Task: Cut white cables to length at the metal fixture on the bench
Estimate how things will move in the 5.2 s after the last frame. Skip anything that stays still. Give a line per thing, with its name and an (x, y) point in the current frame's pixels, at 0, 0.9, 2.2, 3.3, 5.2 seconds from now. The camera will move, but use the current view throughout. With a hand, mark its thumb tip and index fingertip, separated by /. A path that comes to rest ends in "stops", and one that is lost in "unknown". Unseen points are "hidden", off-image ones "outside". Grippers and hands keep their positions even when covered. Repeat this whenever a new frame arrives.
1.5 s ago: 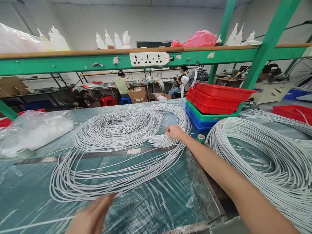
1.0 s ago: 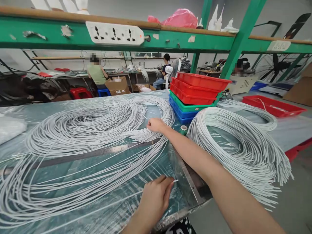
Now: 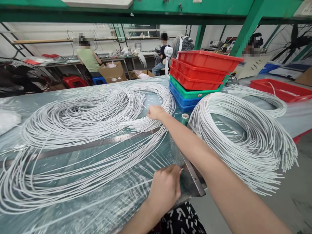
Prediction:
white cable: (105, 197) (97, 198) (97, 199) (96, 199) (71, 220)
left hand: (177, 171)/(178, 180) (176, 172)/(177, 180) (176, 171)/(176, 181) (175, 170)/(176, 180) (90, 208)/(93, 203)
right hand: (148, 114)/(149, 112) (150, 116)/(150, 114) (149, 116)/(150, 115) (149, 116)/(150, 115) (98, 222)/(121, 231)

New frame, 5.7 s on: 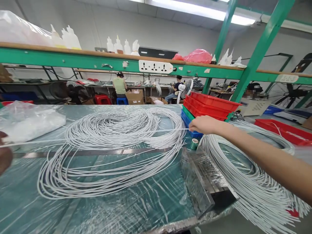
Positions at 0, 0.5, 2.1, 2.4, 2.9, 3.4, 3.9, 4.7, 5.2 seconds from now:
white cable: (100, 138) (112, 172) hidden hidden hidden hidden hidden hidden hidden
white cable: hidden hidden hidden (78, 205) (130, 186) (141, 191) (135, 192) stops
right hand: (190, 130)/(192, 132) (184, 145)/(181, 145) (174, 129)/(175, 129) (172, 129)/(173, 130) (170, 129)/(171, 129) stops

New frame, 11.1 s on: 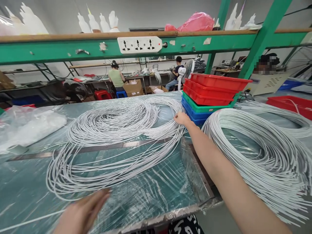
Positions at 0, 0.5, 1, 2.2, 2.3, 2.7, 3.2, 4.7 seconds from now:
white cable: (41, 218) (124, 190) (127, 190) (128, 191) (128, 191) (125, 191) (126, 189) (131, 191)
left hand: (110, 198)/(112, 192) (184, 178)/(187, 185) (186, 180)/(190, 186) stops

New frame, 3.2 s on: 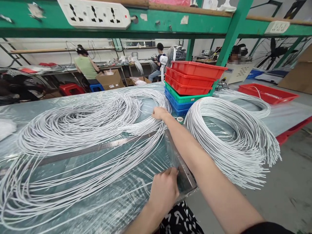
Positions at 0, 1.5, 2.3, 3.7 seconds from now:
white cable: (102, 203) (109, 203) (107, 204) (104, 203)

